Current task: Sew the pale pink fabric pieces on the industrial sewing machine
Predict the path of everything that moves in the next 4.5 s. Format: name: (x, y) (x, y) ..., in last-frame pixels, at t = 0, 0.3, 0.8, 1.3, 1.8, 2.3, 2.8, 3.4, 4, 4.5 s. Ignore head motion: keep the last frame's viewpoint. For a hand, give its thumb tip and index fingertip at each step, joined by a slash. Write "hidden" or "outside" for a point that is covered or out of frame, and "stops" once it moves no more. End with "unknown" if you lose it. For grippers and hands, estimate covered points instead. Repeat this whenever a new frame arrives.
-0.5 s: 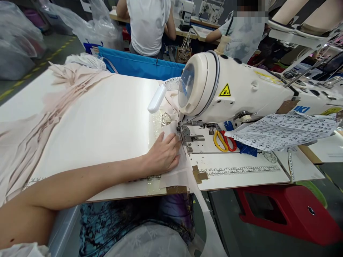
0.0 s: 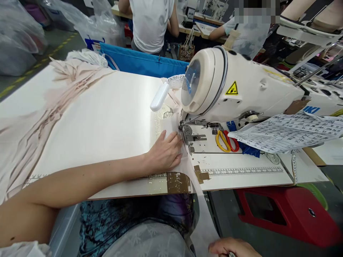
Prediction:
pale pink fabric piece: (185, 166) (186, 163) (186, 159) (183, 161) (184, 162) (182, 163) (182, 163) (187, 164) (188, 160) (183, 151)
wooden-handled awl: hidden hidden (217, 219) (196, 210) (202, 197) (202, 199) (201, 194) (225, 220) (195, 154) (191, 149)
left hand: (182, 154)/(182, 142) (182, 153)/(182, 141) (182, 151)/(182, 141) (177, 143)/(178, 139) (177, 142)/(178, 135) (180, 151)/(182, 143) (180, 153)/(182, 145) (179, 142)/(180, 138) (181, 133)/(180, 136) (182, 133)/(179, 135)

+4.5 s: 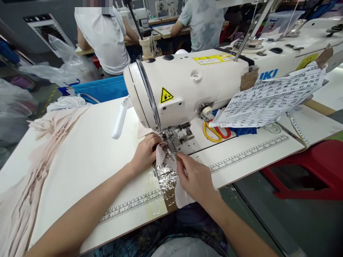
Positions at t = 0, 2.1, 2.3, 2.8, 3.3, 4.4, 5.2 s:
pale pink fabric piece: (170, 161) (176, 170) (177, 170) (179, 172) (179, 176) (178, 180) (174, 179)
wooden-handled awl: (177, 156) (218, 222) (211, 208) (212, 202) (200, 188) (196, 177) (188, 168)
left hand: (164, 143)/(163, 146) (165, 159)/(169, 149) (164, 157)/(168, 147) (163, 156)/(168, 147) (161, 151)/(168, 148) stops
right hand: (180, 161)/(174, 155) (209, 226)/(203, 223) (202, 217)/(196, 215) (201, 206)/(196, 200) (191, 193)/(185, 190) (190, 181)/(184, 176) (183, 171)/(178, 168)

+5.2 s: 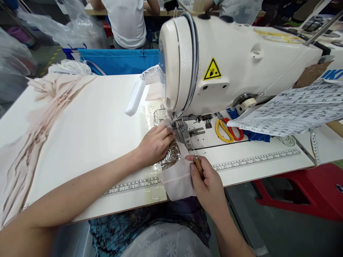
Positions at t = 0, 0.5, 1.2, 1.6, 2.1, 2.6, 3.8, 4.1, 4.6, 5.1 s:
pale pink fabric piece: (180, 170) (175, 168) (169, 167) (173, 158) stops
wooden-handled awl: (197, 161) (194, 159) (173, 181) (189, 151) (186, 148) stops
left hand: (168, 140)/(176, 137) (168, 140)/(174, 133) (171, 132)/(172, 134) (171, 131)/(172, 136) (170, 131)/(172, 135) (172, 132)/(171, 135) (171, 130)/(169, 134) (170, 131)/(169, 134) (165, 134)/(169, 134) (165, 131)/(170, 134)
right hand: (192, 164)/(185, 160) (190, 160)/(183, 157) (177, 185)/(167, 174) (192, 156)/(188, 149) (191, 153)/(185, 146) stops

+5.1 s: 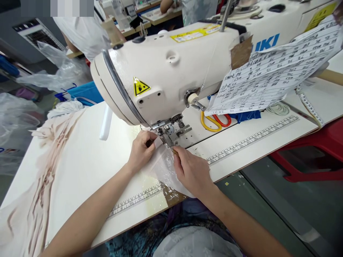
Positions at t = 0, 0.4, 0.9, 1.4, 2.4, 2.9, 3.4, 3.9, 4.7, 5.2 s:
pale pink fabric piece: (163, 164) (165, 167) (172, 180) (172, 179) (174, 177) (170, 173) (163, 165) (157, 153) (149, 140) (147, 137)
wooden-handled awl: (174, 150) (176, 157) (190, 190) (187, 186) (182, 177) (176, 171) (173, 164) (175, 170) (199, 168) (199, 168)
left hand: (152, 141)/(156, 142) (159, 144)/(165, 144) (164, 155)/(169, 145) (164, 156)/(167, 143) (168, 163)/(170, 148) (168, 163)/(169, 148) (159, 152)/(162, 141) (168, 160)/(167, 149) (166, 161)/(168, 148) (168, 163)/(168, 147)
right hand: (177, 154)/(173, 148) (181, 162)/(177, 156) (195, 195)/(185, 184) (192, 192)/(182, 182) (188, 182)/(178, 173) (182, 176)/(174, 170) (177, 170)/(171, 164) (179, 176)/(173, 170) (196, 174)/(192, 167) (196, 173)/(192, 166)

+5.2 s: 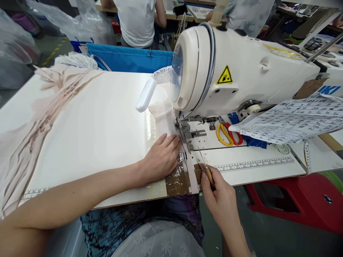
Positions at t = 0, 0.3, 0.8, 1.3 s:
pale pink fabric piece: (165, 125) (165, 123) (164, 117) (164, 114)
wooden-handled awl: (207, 171) (208, 172) (202, 167) (183, 161)
left hand: (179, 156)/(181, 142) (178, 156)/(181, 142) (177, 150)/(179, 136) (175, 144)/(177, 136)
right hand: (204, 175)/(200, 167) (205, 174)/(201, 165) (197, 167)/(197, 160) (180, 159)/(175, 152)

